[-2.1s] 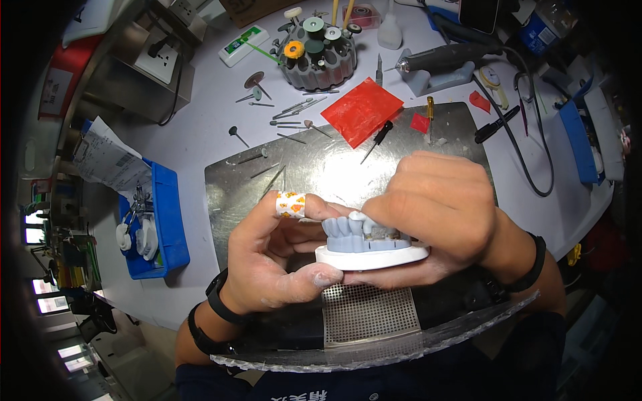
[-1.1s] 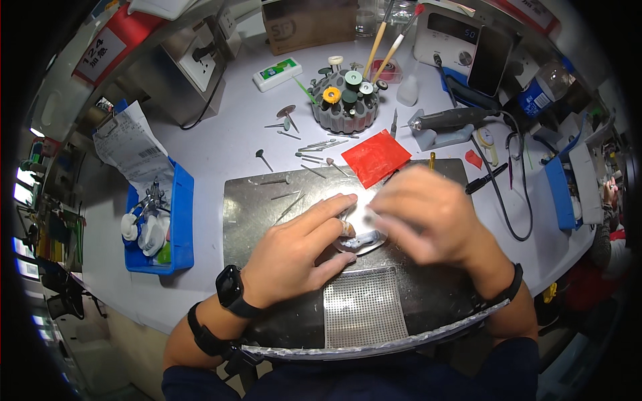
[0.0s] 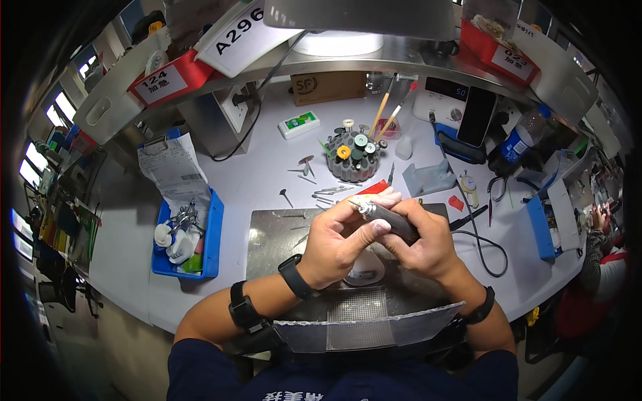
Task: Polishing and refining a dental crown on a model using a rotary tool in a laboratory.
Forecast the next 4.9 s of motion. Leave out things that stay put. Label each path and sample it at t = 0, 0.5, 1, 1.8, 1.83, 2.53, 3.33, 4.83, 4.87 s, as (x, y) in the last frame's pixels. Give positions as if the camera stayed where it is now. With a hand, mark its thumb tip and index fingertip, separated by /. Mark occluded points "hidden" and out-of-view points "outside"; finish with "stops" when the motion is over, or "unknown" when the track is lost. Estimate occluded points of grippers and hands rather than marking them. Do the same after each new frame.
gray rotary handpiece: (391, 221) (392, 247) (390, 218) (395, 217) (394, 217) (386, 226) (390, 204) (397, 168) (397, 167)
thin metal bur: (353, 203) (346, 206) (341, 208) hidden hidden hidden hidden hidden hidden
left hand: (383, 223)/(390, 195) (354, 190)/(380, 213) (335, 212)/(337, 202) (300, 163)/(294, 157) (307, 162)/(299, 158) (374, 136)/(363, 134) (330, 129)/(348, 118) (308, 137)/(316, 130) (308, 138)/(316, 131)
right hand: (378, 239)/(386, 209) (371, 263)/(370, 240) (402, 231)/(405, 216) (409, 231)/(407, 216) (409, 232)/(407, 216) (403, 238)/(404, 221) (403, 212)/(404, 193) (410, 180)/(409, 159) (409, 180)/(408, 159)

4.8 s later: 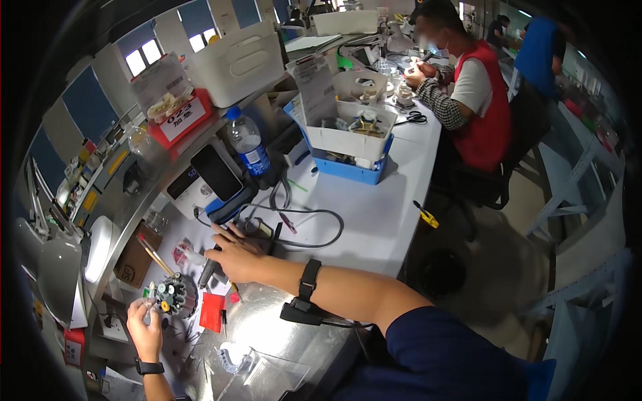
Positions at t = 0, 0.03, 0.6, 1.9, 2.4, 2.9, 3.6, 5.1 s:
gray rotary handpiece: (210, 271) (210, 270) (211, 267) (217, 253) stops
left hand: (150, 311)/(150, 302) (151, 311)/(151, 302) (148, 315)/(148, 307) outside outside outside outside outside
right hand: (226, 266)/(211, 256) (226, 267)/(210, 256) (226, 267)/(209, 255) (432, 130)/(416, 115) (430, 151)/(412, 131) (408, 95)/(397, 98) (384, 69)/(380, 69) (435, 119)/(429, 124)

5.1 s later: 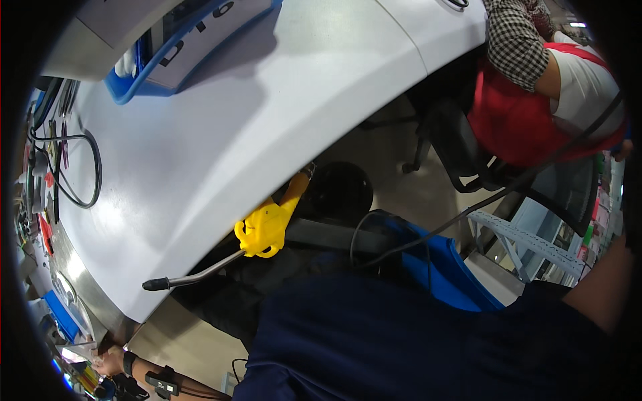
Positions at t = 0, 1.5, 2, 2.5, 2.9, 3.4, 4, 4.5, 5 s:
gray rotary handpiece: (32, 179) (32, 179) (32, 179) (32, 179) (32, 179) (32, 179) (32, 179) (32, 179) (27, 218)
right hand: (481, 24)/(464, 22) outside unknown

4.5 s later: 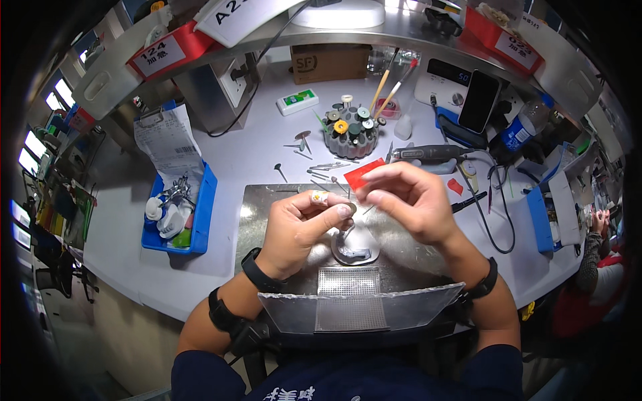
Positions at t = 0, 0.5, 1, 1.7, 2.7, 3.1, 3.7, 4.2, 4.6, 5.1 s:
blue-gray dental model on white base: (354, 246) (354, 246) (354, 246) (354, 246) (354, 246) (353, 246) (349, 254) (347, 243) (339, 228) (345, 246)
gray rotary handpiece: (429, 153) (415, 155) (375, 199) (375, 203) (340, 198) (386, 245) (365, 282) (374, 265) (383, 251) (370, 265)
small gray dental crown bridge: (357, 254) (357, 254) (357, 254) (357, 254) (357, 254) hidden hidden hidden (335, 211) hidden
brown abrasive disc on mandrel: (348, 209) (301, 194) (302, 195) (298, 199) (284, 167) (351, 265) (332, 304) (338, 289) (351, 269) (338, 286)
left hand: (342, 210)/(345, 203) (289, 192)/(305, 190) (294, 202)/(308, 188) (289, 196)/(302, 192) (339, 206)/(329, 181) (349, 271)/(346, 238) (342, 270)/(338, 248) (344, 260)/(339, 234) (336, 237)/(338, 208) (339, 228)/(343, 216)
right hand: (372, 199)/(366, 179) (415, 169)/(420, 143) (381, 214)/(381, 177) (376, 219)/(379, 181) (367, 227)/(361, 176) (388, 246)/(382, 229) (369, 261)/(378, 260) (372, 253)/(369, 245) (379, 240)/(368, 228) (364, 258)/(356, 241)

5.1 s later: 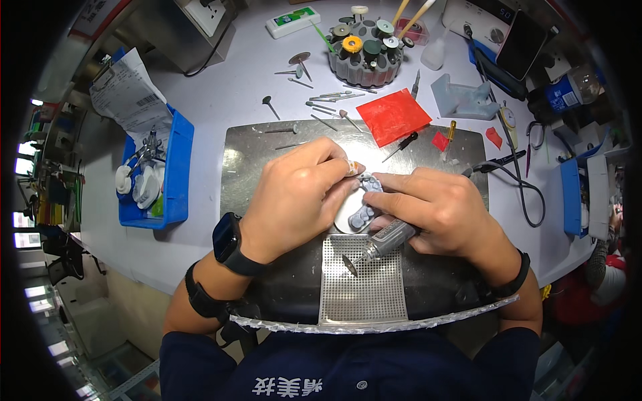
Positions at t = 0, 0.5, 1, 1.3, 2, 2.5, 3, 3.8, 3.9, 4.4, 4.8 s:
blue-gray dental model on white base: (359, 206) (359, 206) (356, 206) (355, 206) (352, 204) (366, 194) (408, 200) (411, 201) (412, 181) (368, 175) (369, 194)
gray rotary handpiece: (392, 238) (386, 236) (380, 236) (378, 235) (392, 207) (461, 94) (474, 90) stops
small gray dental crown bridge: hidden hidden hidden hidden hidden hidden (387, 177) (388, 180) (394, 165) (392, 156) (394, 186)
brown abrasive disc on mandrel: (349, 265) (340, 261) (333, 260) (331, 260) (389, 164) (426, 94) stops
left hand: (352, 182)/(358, 166) (351, 184)/(352, 173) (349, 183)/(346, 175) (348, 184)/(345, 175) (342, 187)/(344, 175) (351, 175)/(348, 164) (377, 191)/(371, 172) (373, 186)/(371, 171) (377, 181)/(372, 162) (351, 162)/(357, 139) (367, 188)/(386, 169)
right hand: (383, 223)/(374, 201) (378, 221)/(373, 203) (391, 222)/(380, 203) (390, 221)/(384, 205) (415, 185)/(414, 169) (453, 121)/(447, 75) (378, 247)/(374, 143) (379, 227)/(397, 158) (392, 208)/(400, 146) (391, 173)/(399, 158) (367, 213)/(389, 199)

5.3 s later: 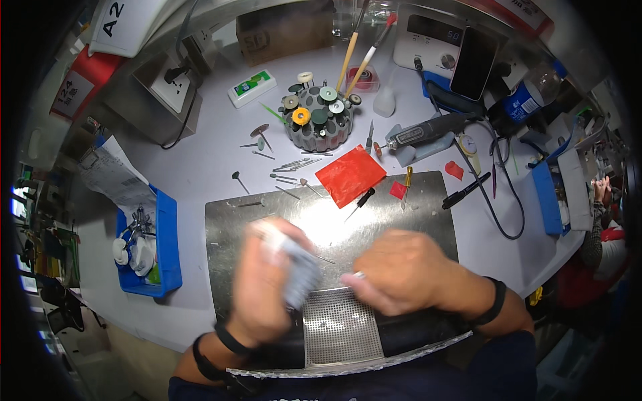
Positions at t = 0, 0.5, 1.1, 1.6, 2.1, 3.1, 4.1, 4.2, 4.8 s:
blue-gray dental model on white base: (291, 266) (280, 254) (293, 253) (302, 263) (320, 268) stops
small gray dental crown bridge: (358, 276) (388, 228) (383, 222) (375, 221) (371, 224) (342, 264) (308, 247) (307, 248) (323, 249)
small metal screwdriver: (323, 259) (323, 259) (323, 259) hidden hidden hidden hidden hidden (394, 280)
left hand: (269, 244)/(285, 228) (236, 219)/(280, 202) (265, 227)/(290, 204) (298, 245)/(311, 226) (297, 256)/(302, 235) (322, 273)/(323, 268) (298, 250)/(297, 241) (297, 251)/(297, 242) (312, 257)/(308, 246)
right hand: (352, 278)/(373, 267) (369, 246)/(374, 236) (368, 238)/(369, 236) (363, 239)/(376, 229) (364, 239)/(384, 234) (343, 282)/(361, 276) (366, 265)/(363, 258) (365, 266)/(363, 257) (354, 265)/(360, 257)

